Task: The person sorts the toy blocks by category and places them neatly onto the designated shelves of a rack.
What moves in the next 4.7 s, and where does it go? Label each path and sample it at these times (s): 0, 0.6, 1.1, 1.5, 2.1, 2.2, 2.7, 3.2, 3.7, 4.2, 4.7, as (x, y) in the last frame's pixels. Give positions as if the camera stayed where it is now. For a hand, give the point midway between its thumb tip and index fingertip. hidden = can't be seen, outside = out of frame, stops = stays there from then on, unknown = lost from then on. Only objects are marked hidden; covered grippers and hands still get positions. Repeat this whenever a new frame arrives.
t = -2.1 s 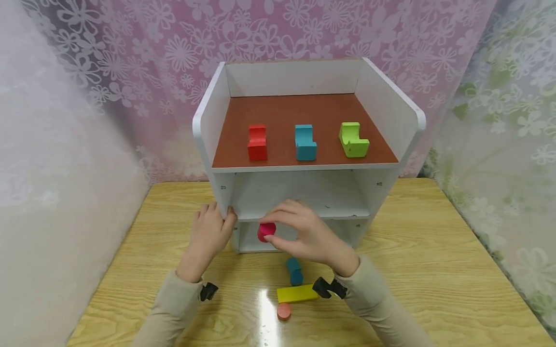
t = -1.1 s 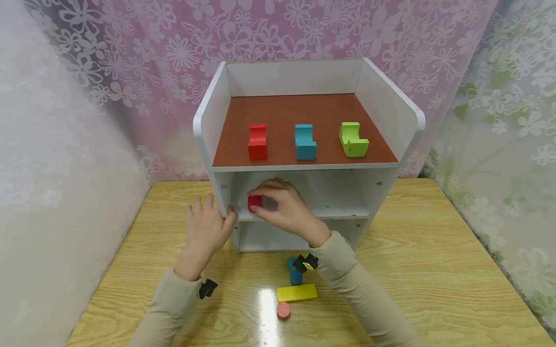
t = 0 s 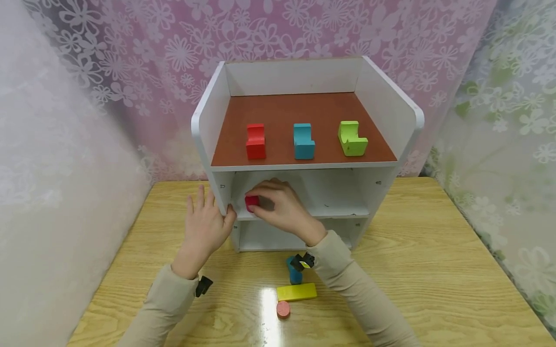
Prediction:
right hand: (253, 203) (259, 203) (276, 221) (286, 242) (292, 255) (294, 258) (297, 273) (299, 276) (299, 278) (298, 274) (295, 271)

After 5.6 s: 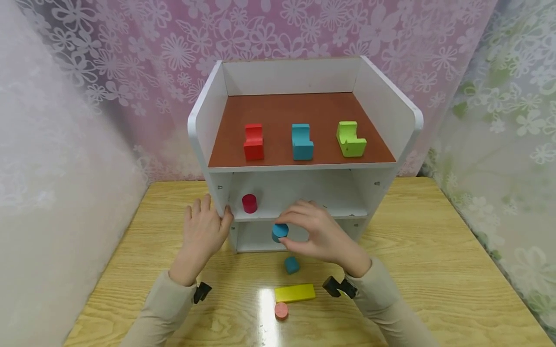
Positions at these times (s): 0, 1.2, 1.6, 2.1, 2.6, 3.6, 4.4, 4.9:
blue cylinder block: (280, 232) (274, 202) stops
right hand: (283, 233) (278, 202) (279, 201) (286, 211) (288, 237) (297, 254) (292, 264) (294, 268)

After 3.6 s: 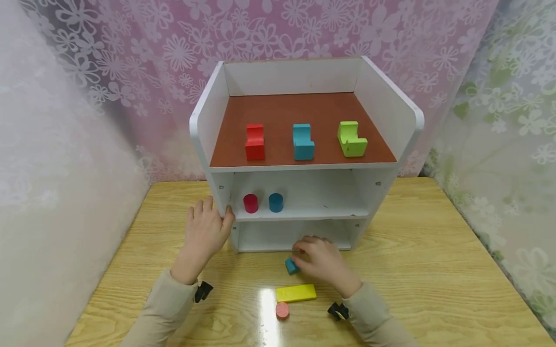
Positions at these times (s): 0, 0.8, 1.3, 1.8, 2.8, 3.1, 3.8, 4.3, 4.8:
teal cylinder block: (291, 265) (291, 267) (295, 267) (296, 264) (292, 261) (298, 252) (305, 208) (308, 200) (310, 199)
right hand: (298, 254) (293, 263) (295, 267) (296, 265) (293, 262) (299, 252) (307, 209) (312, 201) (314, 199)

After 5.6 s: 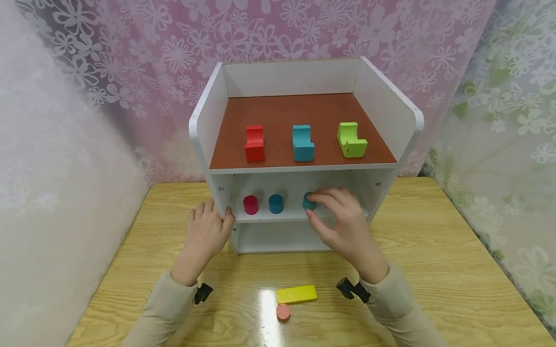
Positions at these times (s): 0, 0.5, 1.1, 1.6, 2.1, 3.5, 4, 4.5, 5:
orange cylinder block: (283, 312) (283, 312) (283, 312) (283, 312) (284, 314) (294, 282) (305, 260) (316, 241) (327, 213)
right hand: (313, 208) (301, 244) (286, 292) (288, 313) (285, 315) (296, 283) (308, 262) (319, 241) (331, 212)

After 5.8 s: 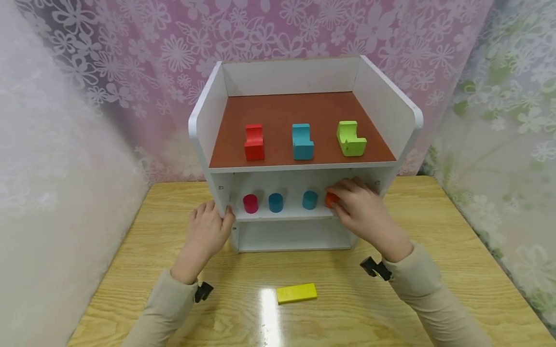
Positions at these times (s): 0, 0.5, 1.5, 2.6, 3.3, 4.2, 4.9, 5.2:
flat yellow rectangular block: (297, 293) (297, 293) (297, 293) (297, 293) (297, 293) (293, 270) (291, 241) (291, 239)
left hand: (235, 209) (235, 208) (235, 209) (234, 205) stops
right hand: (335, 196) (336, 195) (317, 243) (306, 297) (306, 292) (303, 270) (302, 240) (301, 238)

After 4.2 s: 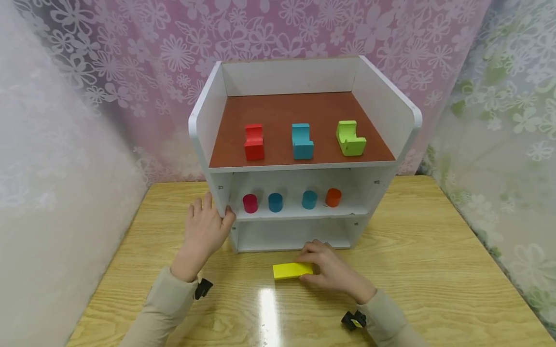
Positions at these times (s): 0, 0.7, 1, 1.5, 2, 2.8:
flat yellow rectangular block: (293, 270) (291, 241) (290, 239) stops
right hand: (302, 269) (301, 240) (300, 238) (299, 237) (300, 235) (315, 250)

